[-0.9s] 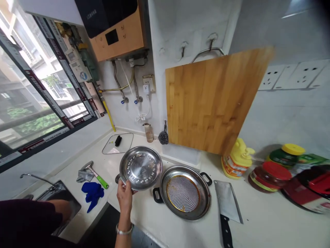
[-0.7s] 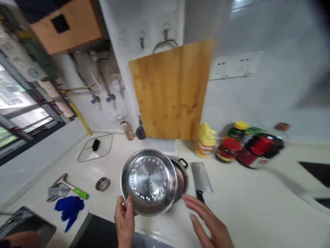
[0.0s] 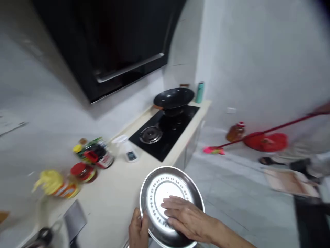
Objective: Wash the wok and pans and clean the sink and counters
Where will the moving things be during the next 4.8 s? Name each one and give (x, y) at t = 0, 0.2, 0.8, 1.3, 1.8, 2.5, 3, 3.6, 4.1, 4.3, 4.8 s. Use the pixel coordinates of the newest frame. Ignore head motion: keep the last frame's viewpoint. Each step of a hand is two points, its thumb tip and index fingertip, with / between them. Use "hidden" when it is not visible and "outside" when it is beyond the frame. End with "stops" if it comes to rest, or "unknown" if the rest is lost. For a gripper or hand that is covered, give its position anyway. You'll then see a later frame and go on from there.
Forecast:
round stainless steel plate: (171, 206) (217, 186) (254, 131) (267, 113) (282, 108) (266, 86) (282, 81) (295, 78) (272, 89) (269, 94) (269, 102)
left hand: (147, 212)/(145, 223) (193, 183)/(189, 189) (233, 127)/(228, 133) (249, 109)/(244, 114) (263, 104)/(258, 108) (253, 86)/(249, 87) (270, 79)/(265, 81) (281, 76)/(276, 78) (264, 84)/(259, 86) (262, 88)/(257, 90) (263, 98)/(259, 99)
right hand: (172, 218)/(163, 212) (214, 174)/(207, 162) (244, 134)/(238, 129) (276, 123)/(268, 115) (272, 109)/(266, 102) (270, 100)/(264, 97) (279, 98)/(274, 94) (286, 92)/(286, 88) (269, 97)/(264, 94) (268, 101)/(264, 100) (298, 113)/(294, 116)

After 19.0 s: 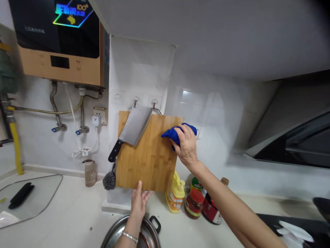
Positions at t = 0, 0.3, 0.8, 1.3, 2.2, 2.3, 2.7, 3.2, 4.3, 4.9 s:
blue cleaning cloth: (178, 134) (168, 168) (172, 140) (174, 184) (174, 172) (172, 176) (181, 228) (181, 228) (156, 206) (148, 188)
left hand: (141, 182)/(140, 185) (140, 181)/(140, 185) (141, 182)/(140, 186) (141, 181)/(141, 185) (140, 182)/(140, 185) (140, 182)/(139, 185) (141, 181)/(140, 184) (141, 181)/(140, 184) (131, 185)/(140, 185) (132, 185)/(136, 185)
right hand: (173, 140)/(173, 129) (164, 176)/(157, 169) (174, 143)/(173, 131) (174, 178)/(170, 164) (180, 173)/(178, 160) (177, 179)/(172, 167) (178, 222)/(169, 207) (177, 220)/(170, 207) (153, 195)/(150, 185) (148, 186)/(144, 177)

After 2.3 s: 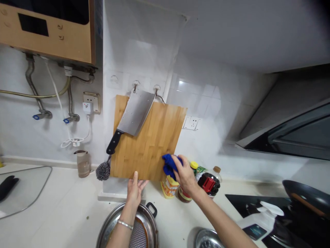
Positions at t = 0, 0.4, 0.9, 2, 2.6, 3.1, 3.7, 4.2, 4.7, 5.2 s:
blue cleaning cloth: (171, 166) (178, 212) (176, 212) (155, 194) (146, 178) (168, 120) (157, 163) (192, 91) (143, 155) (133, 168)
bamboo cutting board: (146, 140) (147, 139) (148, 138) (149, 141) (149, 142) (147, 143) (147, 144) (147, 144) (150, 143) (153, 142)
left hand: (137, 172)/(136, 174) (138, 171)/(137, 174) (138, 171)/(137, 174) (128, 175)/(136, 174) (129, 175)/(133, 175) (130, 176)/(134, 175) (131, 175)/(134, 174) (131, 175)/(135, 173) (129, 176)/(134, 174) (132, 177)/(136, 173)
right hand: (176, 168)/(171, 157) (175, 207)/(166, 194) (173, 205)/(166, 193) (152, 185)/(149, 175) (146, 175)/(142, 167) (168, 115)/(172, 105) (156, 157)/(152, 149) (199, 84)/(206, 74) (145, 150)/(145, 140) (129, 171)/(125, 165)

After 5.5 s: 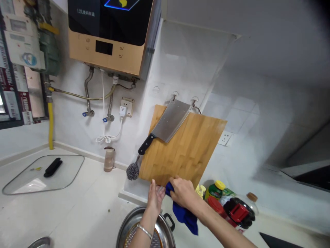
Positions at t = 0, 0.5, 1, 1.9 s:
blue cleaning cloth: (181, 208) (188, 204) (168, 181) (204, 166)
bamboo cutting board: (179, 148) (178, 149) (174, 149) (170, 148)
right hand: (174, 191)/(172, 188) (188, 196)/(183, 189) (169, 176)/(165, 169) (205, 167)/(199, 157)

